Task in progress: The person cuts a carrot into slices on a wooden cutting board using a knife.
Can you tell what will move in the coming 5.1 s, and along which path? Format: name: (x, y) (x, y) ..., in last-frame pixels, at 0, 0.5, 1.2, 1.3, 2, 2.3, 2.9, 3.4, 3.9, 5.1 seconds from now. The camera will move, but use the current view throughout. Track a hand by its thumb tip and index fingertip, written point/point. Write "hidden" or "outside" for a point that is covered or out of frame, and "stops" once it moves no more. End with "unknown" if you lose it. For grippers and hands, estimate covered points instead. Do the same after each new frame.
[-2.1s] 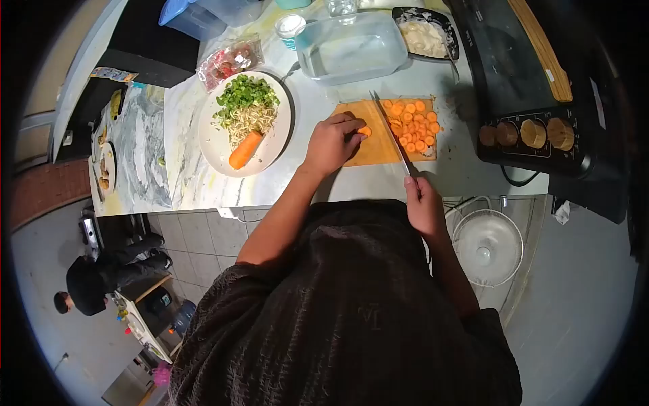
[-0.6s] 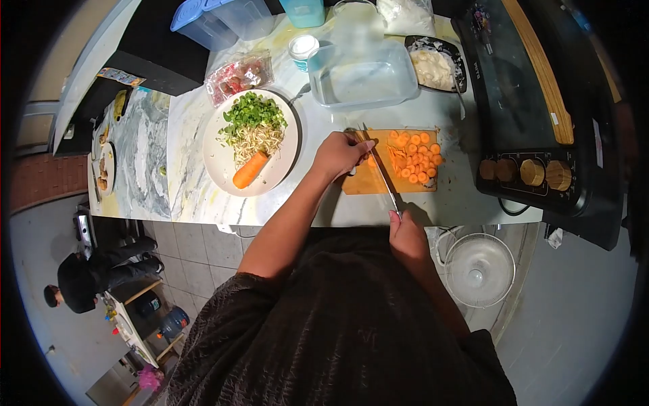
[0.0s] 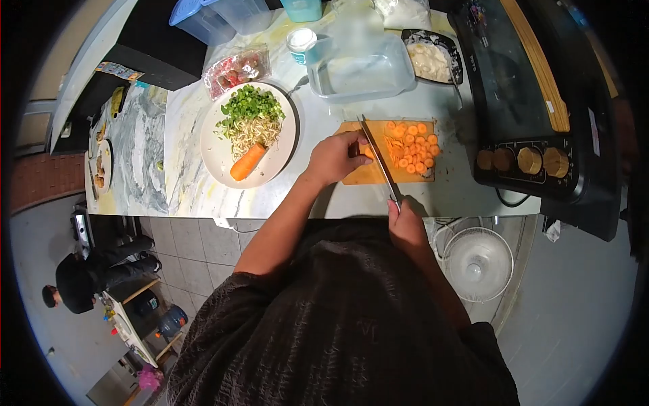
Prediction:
kitchen knife: (381, 163) (388, 175) (404, 166) (402, 166) (388, 158) (387, 158) (387, 156) (386, 156) (386, 156) (390, 159)
left hand: (369, 159)/(359, 149) (366, 159)/(360, 148) (375, 157)/(375, 146) (374, 155)/(368, 144) (375, 150)/(369, 161) stops
right hand: (390, 202)/(398, 210) (399, 214)/(405, 225) (411, 204)/(415, 213) (410, 204)/(414, 214) (392, 195)/(398, 202) (391, 196)/(396, 204) (388, 194)/(394, 204) (387, 194)/(393, 204) (389, 194)/(394, 204) (392, 196)/(399, 205)

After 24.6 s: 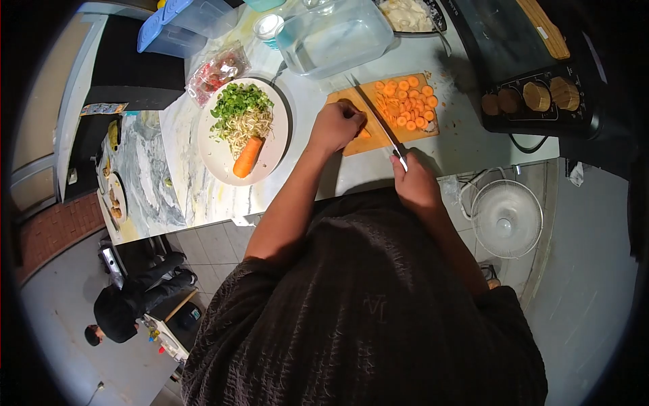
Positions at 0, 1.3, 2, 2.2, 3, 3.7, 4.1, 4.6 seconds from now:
kitchen knife: (381, 121) (373, 120) (400, 115) (403, 116) (403, 132) (403, 137) (388, 130) (392, 121)
left hand: (362, 115)/(356, 125) (361, 115)/(356, 123) (369, 110)/(364, 123) (366, 113)/(362, 123) (375, 114)/(353, 116) (381, 103)/(359, 96) (350, 109)/(339, 108) (370, 136)/(359, 120)
right hand: (394, 159)/(404, 166) (386, 160)/(398, 165) (419, 155)/(428, 161) (424, 153)/(432, 159) (425, 158)/(437, 160) (423, 162)/(436, 160) (413, 159)/(423, 167) (417, 157)/(425, 167)

